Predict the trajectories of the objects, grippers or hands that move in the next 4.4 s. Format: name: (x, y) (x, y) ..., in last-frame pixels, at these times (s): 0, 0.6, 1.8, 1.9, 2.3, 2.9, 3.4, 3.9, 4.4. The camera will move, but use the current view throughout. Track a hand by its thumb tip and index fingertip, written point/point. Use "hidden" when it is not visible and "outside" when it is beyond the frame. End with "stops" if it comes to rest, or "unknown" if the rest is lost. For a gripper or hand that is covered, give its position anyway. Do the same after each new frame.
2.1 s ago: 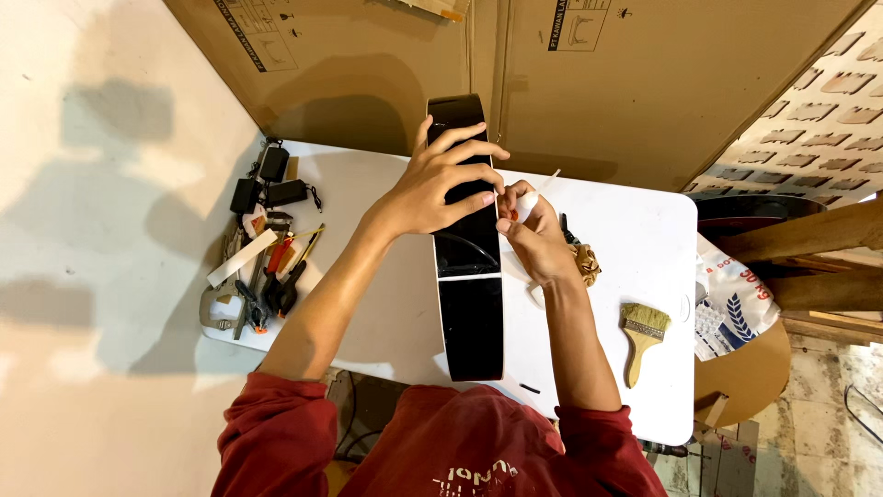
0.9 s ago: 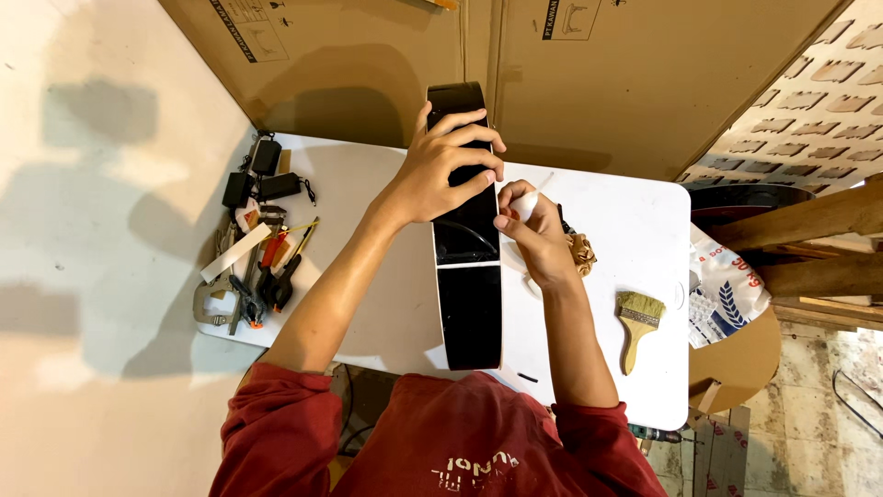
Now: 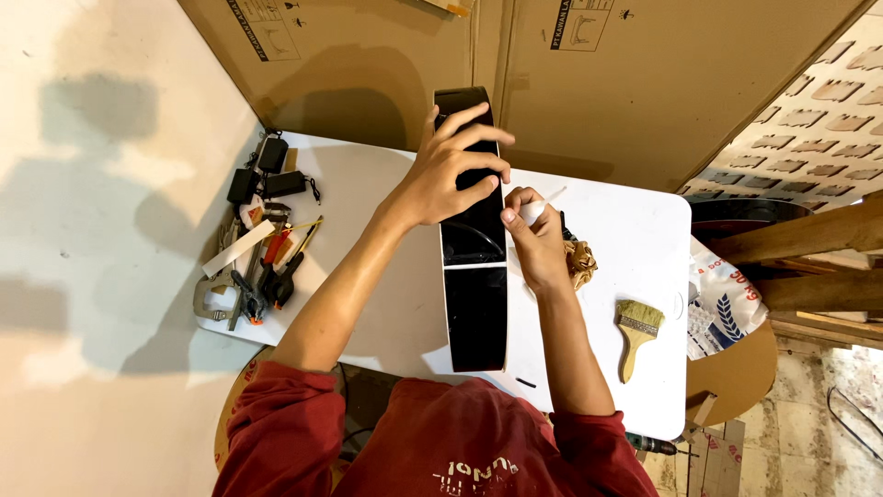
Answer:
left hand: (496, 185)/(503, 184) (499, 188)/(515, 170) (505, 196)/(523, 134) (501, 195)/(515, 148) (504, 198)/(523, 140) (503, 207)/(513, 127) (513, 208)/(528, 123) (509, 195)/(525, 141) (503, 192)/(515, 147)
right hand: (502, 211)/(511, 215) (506, 208)/(522, 216) (507, 207)/(524, 216) (504, 206)/(524, 210) (508, 206)/(530, 211) (510, 205)/(524, 210) (516, 203)/(533, 210) (511, 209)/(532, 215) (505, 205)/(528, 205)

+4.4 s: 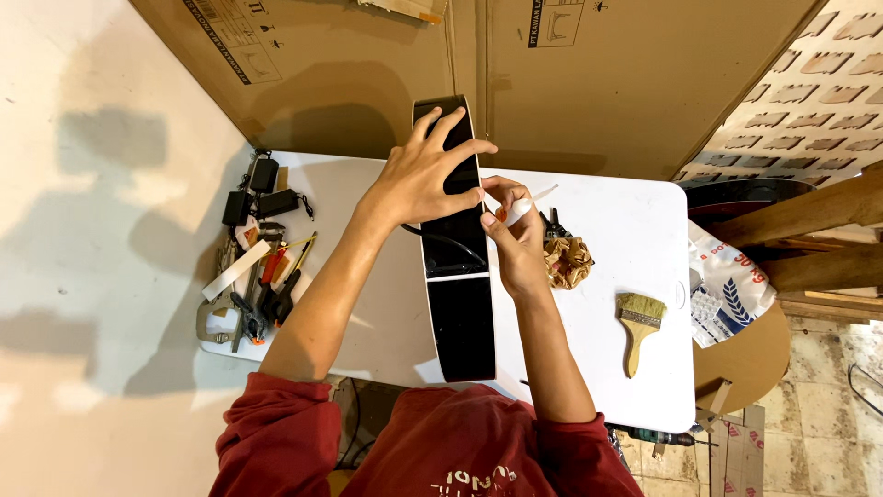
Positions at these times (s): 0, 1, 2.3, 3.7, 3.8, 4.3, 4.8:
small white glue bottle: (517, 210) (518, 210) (511, 207) (526, 228) (521, 229) (527, 170) (517, 170)
left hand: (478, 200)/(488, 153) (480, 180)/(473, 173) (483, 173)/(479, 164) (492, 188)/(473, 126) (491, 189)/(461, 124) (486, 179)/(471, 133) (497, 187)/(472, 131)
right hand: (483, 212)/(506, 210) (481, 217)/(507, 209) (482, 226)/(502, 205) (489, 223)/(514, 225) (486, 222)/(511, 224) (493, 182)/(515, 169) (487, 179)/(499, 170)

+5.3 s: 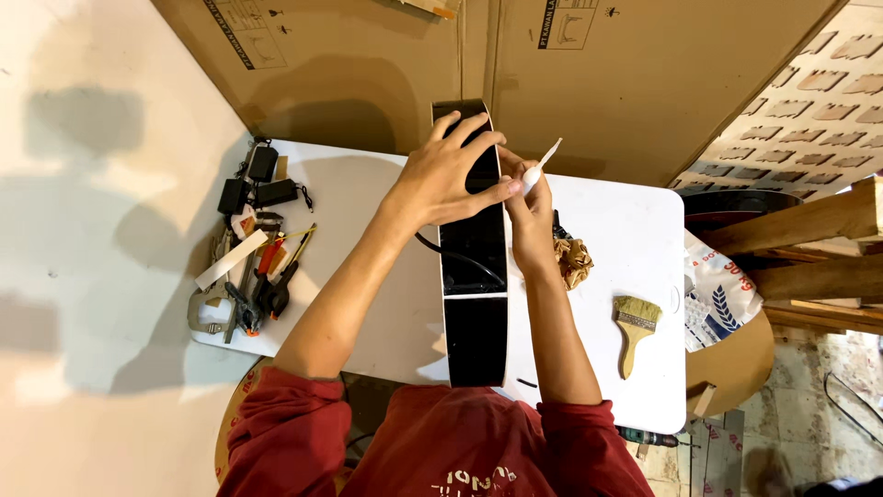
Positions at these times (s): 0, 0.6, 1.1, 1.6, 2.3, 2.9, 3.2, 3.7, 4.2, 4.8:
small white glue bottle: (530, 178) (534, 199) (535, 203) (543, 206) (530, 223) (540, 218) (551, 220) (527, 216) (539, 218) (538, 221)
left hand: (514, 191)/(501, 143) (496, 171)/(500, 148) (487, 163)/(495, 157) (490, 175)/(497, 158) (487, 172)/(492, 157) (506, 209)/(493, 159) (512, 211)/(497, 162) (502, 203)/(487, 160) (515, 196)/(504, 129) (498, 233)/(478, 125)
right hand: (502, 179)/(512, 182) (500, 209)/(521, 205) (504, 210)/(522, 205) (515, 210)/(527, 208) (493, 237)/(518, 221) (501, 232)/(525, 219) (525, 230)/(536, 226) (495, 241)/(519, 220) (504, 237)/(529, 215) (502, 226)/(525, 219)

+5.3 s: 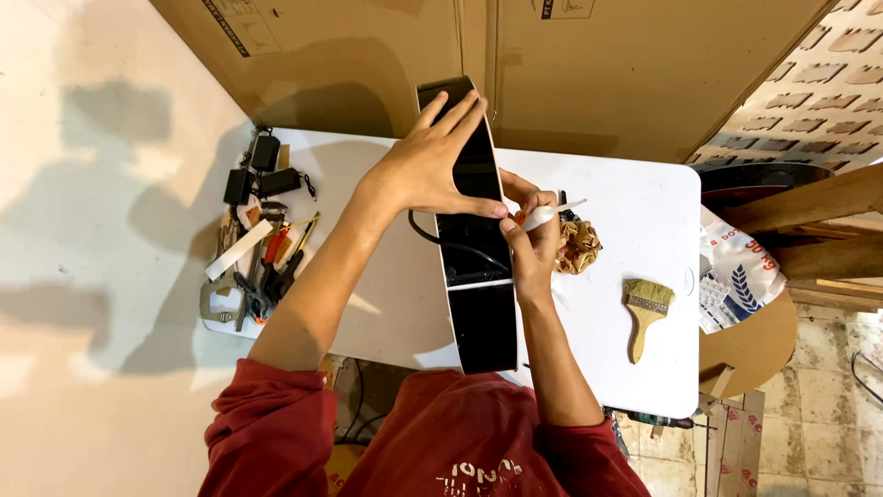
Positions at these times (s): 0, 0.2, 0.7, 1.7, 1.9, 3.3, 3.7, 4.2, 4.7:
round black casing with cable: (470, 226) (468, 227) (461, 225) (457, 226) (460, 227) (451, 230) stops
small white glue bottle: (538, 217) (534, 217) (529, 215) (529, 203) (532, 202) (526, 201) (533, 205) (528, 223) (527, 225)
round tan panel: (505, 221) (502, 223) (493, 222) (491, 224) (492, 223) (485, 227) stops
left hand: (502, 217)/(482, 101) (497, 219)/(495, 106) (497, 186)/(488, 131) (492, 189)/(485, 140) (497, 190)/(488, 135) (482, 190)/(477, 144) (494, 192)/(481, 107) (492, 196)/(479, 111) (496, 190)/(489, 144)
right hand: (505, 218)/(523, 216) (501, 219)/(518, 218) (493, 218)/(515, 219) (491, 224)/(519, 205) (492, 223)/(517, 203) (487, 229)/(513, 202) (493, 218)/(519, 202) stops

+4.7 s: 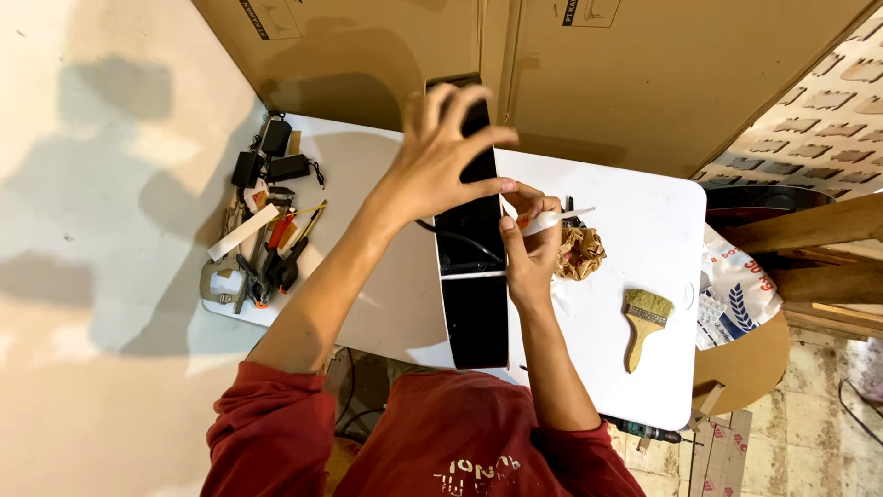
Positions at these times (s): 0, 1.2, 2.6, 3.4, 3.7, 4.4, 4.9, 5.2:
round black casing with cable: (466, 222) (472, 227) (466, 222) (462, 229) (454, 237) (445, 235) (454, 222) (449, 225)
small white glue bottle: (542, 222) (539, 223) (544, 205) (540, 203) (532, 200) (550, 279) stops
round tan panel: (501, 220) (506, 228) (500, 222) (496, 224) (485, 232) (480, 232) (482, 221) (482, 224)
left hand: (515, 186)/(510, 140) (498, 190)/(503, 120) (508, 178)/(501, 140) (500, 183)/(493, 122) (473, 183)/(473, 127) (460, 196)/(460, 129) (463, 248)/(460, 177) (476, 249)/(461, 170)
right hand: (509, 216)/(526, 217) (506, 219)/(533, 221) (496, 207)/(534, 201) (492, 212)/(523, 195) (486, 218)/(511, 191) (501, 327)/(494, 335) (489, 282)/(506, 287) (496, 283)/(506, 282)

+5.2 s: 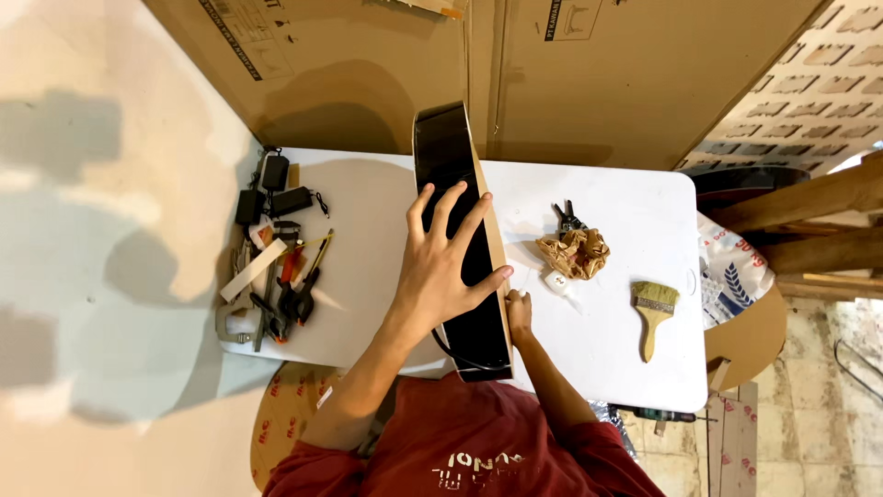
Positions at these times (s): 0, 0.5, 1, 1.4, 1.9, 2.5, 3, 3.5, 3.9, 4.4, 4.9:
round black casing with cable: (462, 243) (502, 248) (512, 241) (517, 246) (521, 245) (505, 242) (507, 245) (503, 248) stops
small white glue bottle: (556, 282) (556, 282) (556, 282) (556, 282) (556, 282) (568, 238) (558, 236) (571, 249) (560, 256) (554, 243) (559, 243)
round tan panel: (494, 239) (508, 238) (512, 233) (513, 238) (514, 238) (536, 236) (541, 240) (541, 235) (539, 242) stops
left hand: (510, 270)/(488, 199) (529, 251)/(529, 205) (541, 243)/(538, 185) (536, 249)/(544, 197) (556, 274)/(552, 206) (540, 246)/(533, 181) (546, 240)/(534, 163) (537, 243)/(513, 168) (539, 257)/(521, 174) (537, 236)/(537, 175) (536, 240)/(533, 169)
right hand: (507, 290)/(515, 288) (513, 293)/(524, 292) (504, 289)/(514, 285) (508, 290)/(505, 291) (504, 293)/(503, 293) (556, 257)/(559, 239) (541, 253)/(551, 238) (548, 248)/(562, 246) (543, 258)/(554, 259) (542, 252)/(543, 246) (541, 245)/(548, 248)

